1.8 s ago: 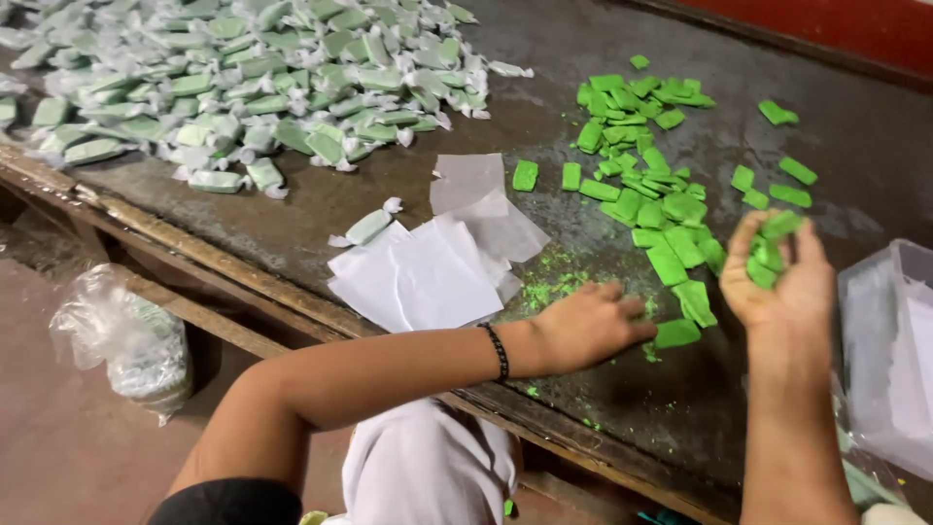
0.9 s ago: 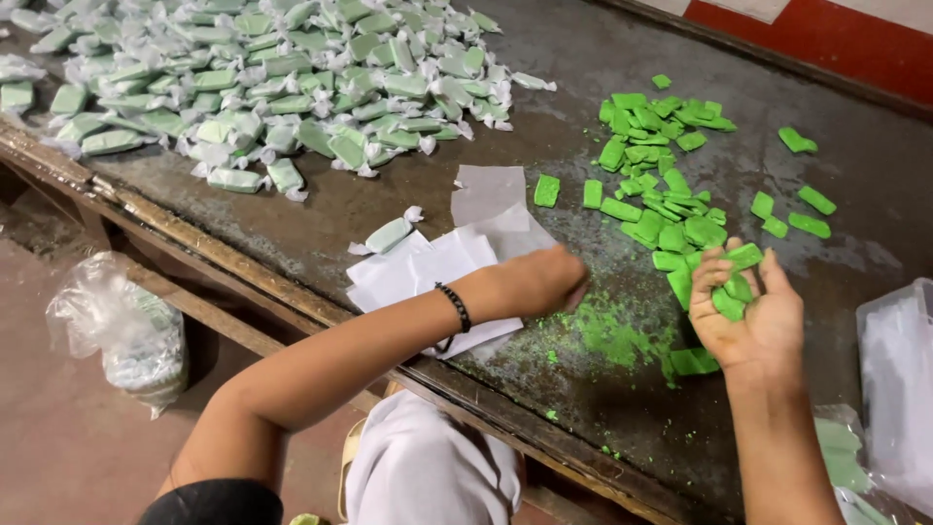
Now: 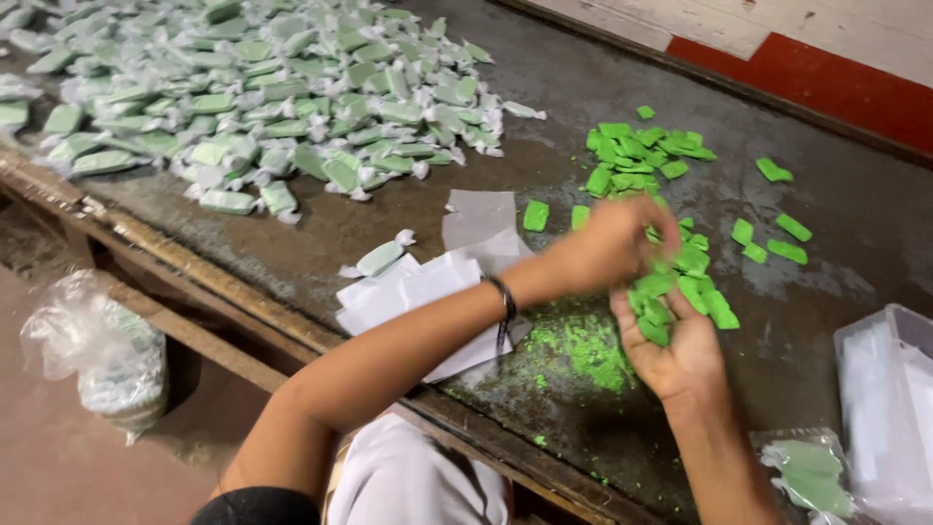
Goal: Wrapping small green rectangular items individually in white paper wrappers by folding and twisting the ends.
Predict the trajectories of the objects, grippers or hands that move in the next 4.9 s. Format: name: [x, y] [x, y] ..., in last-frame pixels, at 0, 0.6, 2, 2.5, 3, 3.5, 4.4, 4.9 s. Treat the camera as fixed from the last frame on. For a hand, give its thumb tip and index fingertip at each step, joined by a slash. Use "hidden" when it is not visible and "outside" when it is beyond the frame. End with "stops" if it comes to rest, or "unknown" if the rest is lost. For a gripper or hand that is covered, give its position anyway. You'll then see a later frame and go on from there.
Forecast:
handful of green candy pieces: [655, 303] [739, 300] [748, 304] [752, 304] [703, 323] [785, 328] [814, 332] [825, 332]
left hand: [665, 250]/[675, 243] [621, 213]/[624, 195] [627, 180]/[618, 181] [608, 220]/[613, 210] [731, 349]/[757, 323] [593, 245]/[596, 211] [616, 239]/[602, 217] [592, 221]/[575, 217]
right hand: [674, 278]/[653, 273] [765, 284]/[744, 264] [778, 285]/[757, 268] [781, 282]/[761, 266] [729, 297]/[718, 273] [818, 326]/[817, 292] [846, 320]/[850, 294] [863, 321]/[860, 294]

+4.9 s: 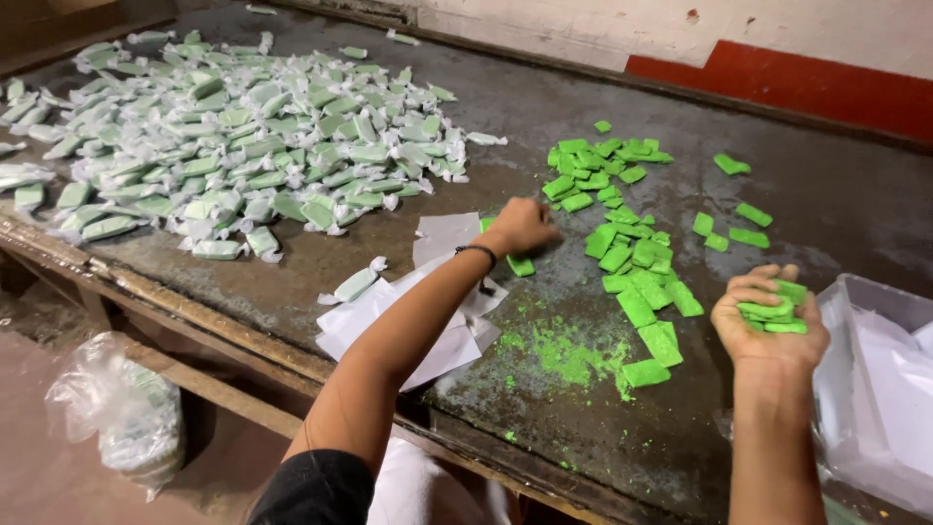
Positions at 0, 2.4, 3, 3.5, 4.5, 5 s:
translucent white paper wrapper: [451, 270] [451, 270] [451, 270] [451, 270] [532, 258] [541, 256]
left hand: [558, 234]/[541, 232] [384, 399]/[386, 404] [334, 472]/[364, 408] [469, 223]/[446, 217] [519, 250]/[516, 222] [523, 246]/[520, 214]
right hand: [805, 294]/[797, 271] outside [658, 470]/[639, 472] [541, 280]/[535, 265] [533, 264]/[560, 228] [545, 252]/[547, 265]

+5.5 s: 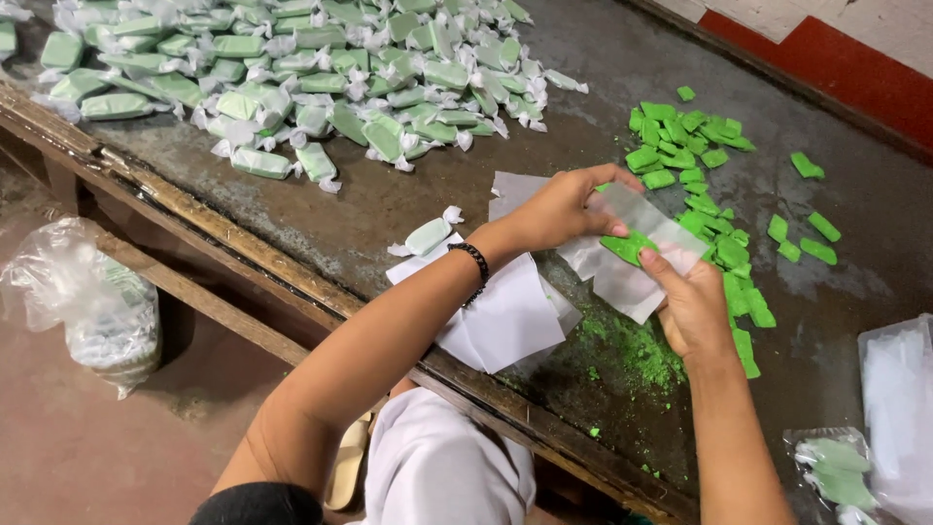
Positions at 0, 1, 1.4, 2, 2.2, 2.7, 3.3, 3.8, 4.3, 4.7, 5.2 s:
green rectangular candy: [628, 245] [638, 260] [629, 248] [647, 279] [653, 273] [664, 254] [656, 287] hidden hidden hidden hidden
green rectangular candy: hidden hidden hidden hidden hidden hidden hidden [722, 291] [668, 234] [621, 257] [652, 247]
translucent white paper wrapper: [634, 251] [644, 241] [640, 238] [650, 280] [656, 271] [664, 254] [656, 287] hidden hidden hidden hidden
translucent white paper wrapper: [515, 194] [515, 194] [515, 194] [515, 194] [515, 194] [515, 194] [515, 194] [541, 210] [559, 234] [622, 254] [645, 258]
left hand: [628, 230]/[641, 188] [640, 253]/[648, 193] [639, 242]/[616, 167] [651, 281]/[655, 264] [648, 285]/[646, 265] [646, 259]/[664, 233] [645, 303]/[627, 294] [534, 191]/[521, 142] [547, 217]/[551, 181] [635, 234]/[620, 223] [641, 224]/[642, 217]
right hand: [642, 244]/[645, 245] [651, 263]/[673, 217] [706, 244]/[715, 247] [665, 269]/[670, 262] [661, 268]/[669, 261] [690, 259]/[686, 250] [666, 276]/[681, 277] [716, 293]/[742, 278] [682, 250]/[687, 244] [645, 258]/[648, 250] [668, 251]/[679, 241]

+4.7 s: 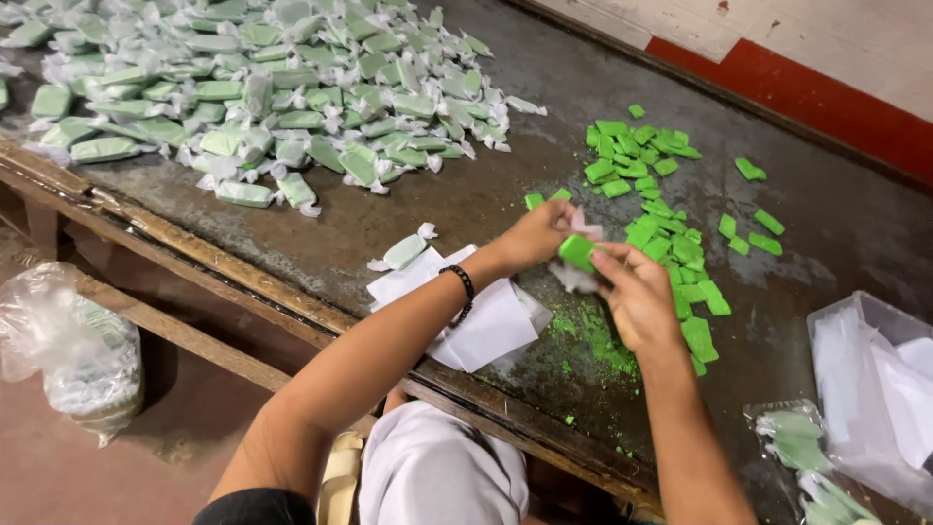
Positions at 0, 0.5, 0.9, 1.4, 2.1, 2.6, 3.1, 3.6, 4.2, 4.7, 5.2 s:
green rectangular candy: [577, 252] [607, 243] [609, 245] [616, 241] [610, 250] [607, 240] [622, 249] [612, 264] [630, 249] [644, 267] hidden
translucent white paper wrapper: [580, 251] [599, 252] [607, 250] [611, 240] [619, 236] [609, 228] [626, 240] [612, 260] [629, 248] [644, 267] hidden
left hand: [591, 232]/[578, 224] [594, 221]/[595, 216] [596, 241]/[605, 193] [586, 217]/[593, 177] [611, 243]/[605, 224] [601, 229]/[580, 175] [602, 254]/[593, 192] [608, 249]/[614, 243] [611, 251]/[620, 228] [616, 277]/[608, 276] [487, 260]/[481, 227]
right hand: [598, 251]/[601, 244] [621, 245]/[631, 235] [611, 249]/[619, 239] [627, 251]/[638, 243] [627, 246]/[674, 203] [642, 245]/[648, 243] [643, 251]/[688, 214] [633, 260]/[634, 251] [657, 254]/[656, 249] [668, 258]/[679, 263] [594, 235]/[595, 217]

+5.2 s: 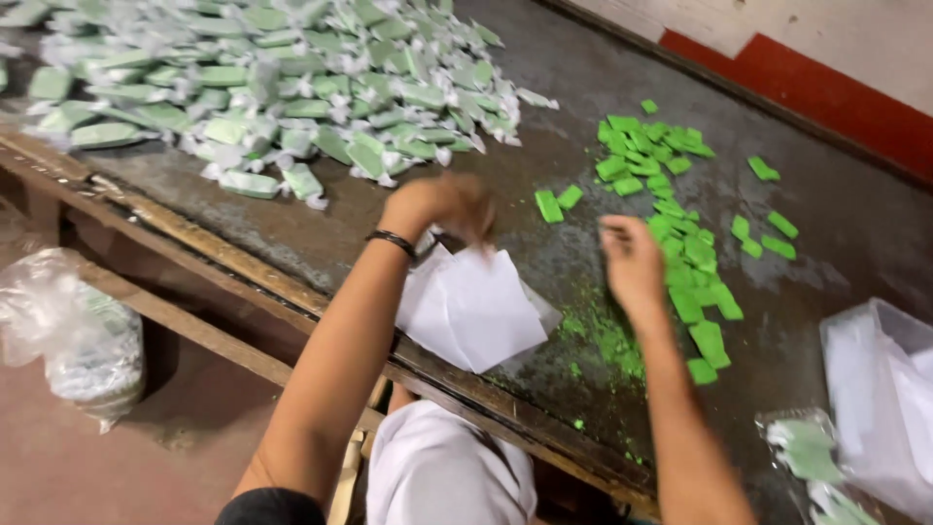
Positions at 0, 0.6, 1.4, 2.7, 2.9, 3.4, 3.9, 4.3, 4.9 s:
green rectangular candy: [548, 206] [615, 230] [618, 225] [573, 193] [572, 197] [576, 208] [579, 206] [589, 207] [573, 222]
translucent white paper wrapper: [481, 303] [487, 304] [505, 264] [563, 200] [566, 202] [571, 211] [576, 210] [589, 201] [578, 210]
stack of white paper wrappers: [469, 312] [469, 312] [479, 295] [493, 283] stops
left hand: [497, 257]/[492, 224] [531, 269]/[514, 261] [501, 228]/[515, 194] [554, 180]/[548, 145] [553, 186]/[549, 151] [557, 197]/[558, 168] [563, 198]/[565, 166] [568, 231]/[590, 160] [573, 212]/[565, 201]
right hand: [605, 234]/[606, 216] [642, 228]/[633, 218] [626, 227]/[637, 207] [630, 195]/[606, 183] [574, 215]/[573, 204] [577, 212]/[581, 203] [590, 207]/[590, 211] [596, 205]/[597, 210] [577, 213]/[601, 189]

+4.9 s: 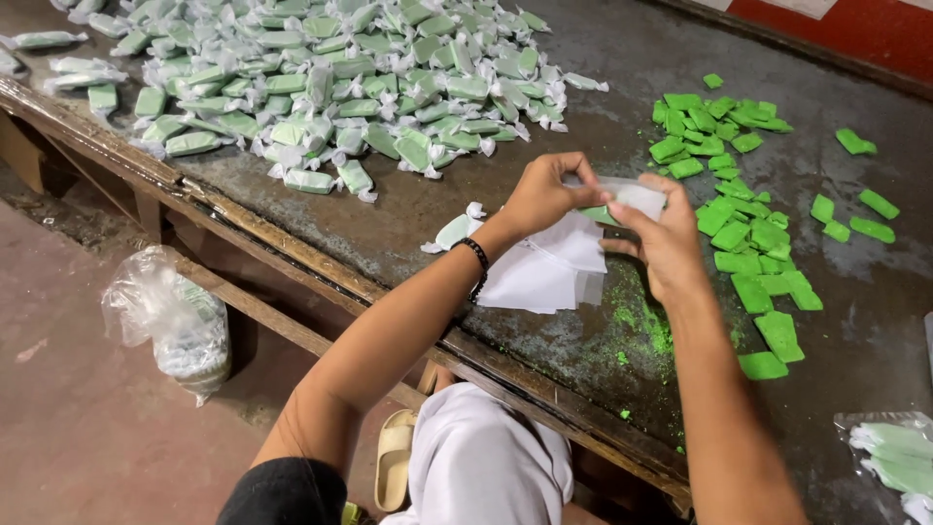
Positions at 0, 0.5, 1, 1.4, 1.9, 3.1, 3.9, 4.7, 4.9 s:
green rectangular candy: [604, 213] [640, 189] [628, 209] [628, 213] [632, 203] [546, 10] hidden hidden hidden
green rectangular candy: [646, 204] [646, 204] [646, 204] [646, 204] [646, 204] [646, 204] [644, 221] [607, 202] [609, 200]
translucent white paper wrapper: [621, 200] [648, 180] [634, 202] [625, 212] [635, 203] [546, 10] hidden hidden hidden
translucent white paper wrapper: [566, 244] [566, 244] [566, 244] [566, 244] [566, 244] [566, 244] [580, 197] [633, 205] [637, 204]
left hand: [617, 202]/[608, 191] [611, 171]/[598, 169] [627, 198]/[627, 175] [632, 235]/[635, 200] [628, 200]/[625, 192] [565, 125]/[564, 115] [532, 173]/[525, 169] [607, 185]/[598, 161] [609, 181]/[602, 160]
right hand: [620, 203]/[647, 176] [662, 194]/[697, 163] [636, 208]/[655, 171] [652, 204]/[653, 198] [649, 204]/[654, 195] [694, 196]/[695, 192] [671, 214]/[671, 202] [623, 201]/[626, 200] [628, 204]/[631, 199]

